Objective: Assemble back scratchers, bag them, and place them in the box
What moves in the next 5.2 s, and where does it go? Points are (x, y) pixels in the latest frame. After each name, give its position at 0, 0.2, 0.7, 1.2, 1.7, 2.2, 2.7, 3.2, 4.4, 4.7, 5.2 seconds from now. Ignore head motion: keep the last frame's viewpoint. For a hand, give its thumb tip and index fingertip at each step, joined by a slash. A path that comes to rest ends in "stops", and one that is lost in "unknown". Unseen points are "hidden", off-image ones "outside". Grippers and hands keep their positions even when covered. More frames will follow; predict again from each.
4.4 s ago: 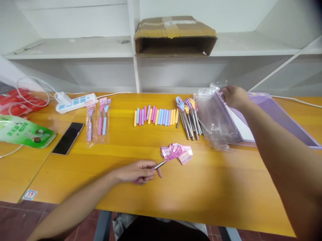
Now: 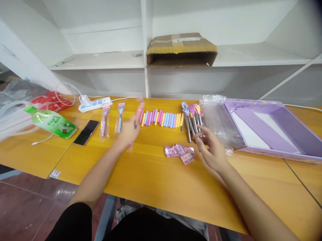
pink-claw metal back scratcher: (139, 112) (175, 149) (163, 157) (163, 155) (160, 151) (187, 158) (182, 142) (202, 179) (203, 114) (196, 119) (196, 122)
pink handle grip: (132, 143) (133, 150) (137, 173) (138, 170) (142, 167) (160, 168) (166, 161) hidden (139, 111) stops
clear plastic bag: (136, 123) (173, 150) (151, 165) (152, 164) (155, 157) (239, 135) (227, 116) (217, 120) hidden hidden hidden
pink paper label: (141, 102) (194, 141) (178, 150) (180, 151) (186, 154) hidden hidden hidden hidden hidden hidden
left hand: (136, 125)/(138, 120) (168, 156)/(171, 147) (177, 160)/(180, 146) (176, 158)/(180, 150) (172, 143)/(171, 145) (179, 173)/(177, 174) (174, 159)/(181, 159) (174, 167)/(171, 168) (138, 118)/(138, 115) (137, 117)/(138, 117) (121, 115)/(116, 112)
right hand: (198, 138)/(196, 129) (185, 144)/(182, 137) (183, 144)/(186, 137) (185, 146)/(185, 150) (185, 148)/(190, 145) (279, 109)/(270, 118) (228, 90)/(239, 83) (172, 163)/(179, 175) (202, 118)/(207, 120) (197, 119)/(199, 121) (202, 139)/(205, 147)

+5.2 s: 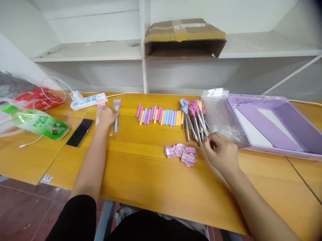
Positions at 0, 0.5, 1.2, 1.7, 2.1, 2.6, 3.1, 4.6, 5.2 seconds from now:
blue-claw metal back scratcher: (117, 109) (159, 155) (158, 163) (164, 164) (174, 160) (179, 159) (180, 159) (188, 184) (243, 118)
blue handle grip: (116, 125) (133, 176) (127, 179) (143, 185) (157, 169) (160, 168) (161, 166) (160, 169) (128, 113)
clear plastic bag: (116, 119) (139, 170) (136, 173) (155, 172) (258, 92) (224, 114) (220, 121) (225, 124) hidden
pink paper label: (117, 102) (171, 138) (193, 140) hidden hidden hidden hidden hidden hidden
left hand: (117, 113)/(111, 110) (160, 167)/(167, 153) (154, 177)/(168, 161) (167, 176)/(171, 175) (166, 175)/(165, 176) (165, 170)/(170, 172) (166, 170)/(171, 172) (154, 164)/(153, 167) (132, 122)/(128, 113)
right hand: (205, 139)/(209, 147) (179, 159)/(173, 145) (198, 140)/(197, 146) (185, 148)/(179, 150) (266, 97)/(241, 101) (219, 89)/(223, 93) (211, 102)/(209, 97) (167, 168)/(177, 185) (227, 124)/(244, 140)

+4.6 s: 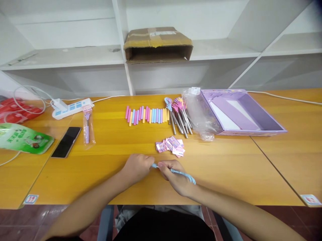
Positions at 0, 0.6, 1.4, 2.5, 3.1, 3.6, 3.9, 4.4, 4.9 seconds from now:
blue-claw metal back scratcher: (179, 173) (212, 109) (181, 131) (183, 135) stops
blue handle grip: (153, 165) (117, 116) (124, 119) stops
purple-claw metal back scratcher: (88, 118) (88, 118) (88, 118) (148, 159) (146, 159) (140, 150) (153, 162) (168, 148) (168, 145)
purple handle grip: (87, 135) (87, 135) hidden (124, 178) (121, 179) (133, 171) (140, 167) (150, 160) (149, 161)
clear plastic bag: (89, 129) (89, 129) (89, 129) (151, 158) (151, 156) (146, 146) (158, 158) (198, 118) (198, 110)
pink paper label: (87, 109) (87, 109) (87, 109) (161, 154) (159, 155) (174, 145) hidden hidden hidden
left hand: (148, 162)/(147, 165) (122, 124)/(117, 117) (94, 126)/(84, 123) (159, 164)/(161, 147) (156, 163)/(159, 149) (149, 154)/(146, 147) (156, 168)/(156, 160) (157, 163)/(155, 167) (155, 161)/(155, 165)
right hand: (158, 161)/(169, 176) (201, 115)/(216, 126) (182, 125)/(185, 128) (172, 144)/(169, 145) (166, 149)/(166, 151) (176, 138)/(178, 140) (170, 150)/(167, 146) (212, 89)/(212, 91) (192, 91)/(192, 91)

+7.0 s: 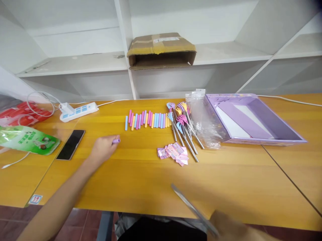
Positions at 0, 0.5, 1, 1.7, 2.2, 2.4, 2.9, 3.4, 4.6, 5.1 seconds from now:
purple-claw metal back scratcher: (189, 130) (188, 111) (181, 120) hidden hidden hidden hidden hidden hidden hidden
purple handle grip: (116, 141) (125, 119) (124, 126) stops
left hand: (120, 138)/(119, 144) (126, 122)/(125, 122) (85, 138)/(73, 132) (84, 139)/(74, 136) (83, 141)/(74, 136) (83, 141)/(75, 135) (84, 141)/(75, 137) stops

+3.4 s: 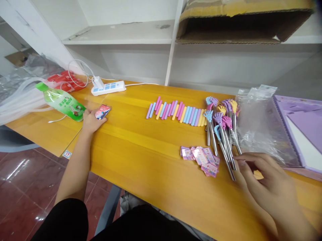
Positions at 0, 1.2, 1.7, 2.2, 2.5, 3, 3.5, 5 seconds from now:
bunch of pink paper labels: (201, 159) (201, 159) (201, 159) (201, 159) (201, 159) (201, 159) (201, 159) (192, 173)
left hand: (106, 118)/(100, 110) (106, 117)/(98, 109) (106, 117)/(99, 111) (106, 118)/(100, 111) (104, 121)/(99, 113) (105, 119)/(99, 113) (113, 113)/(110, 116) (191, 179)/(200, 166)
right hand: (239, 163)/(236, 161) (238, 164)/(234, 161) (238, 163)/(235, 162) (238, 164)/(235, 162) (237, 165)/(234, 162) (236, 164)/(234, 162) (263, 161)/(256, 159) (197, 190)/(199, 170)

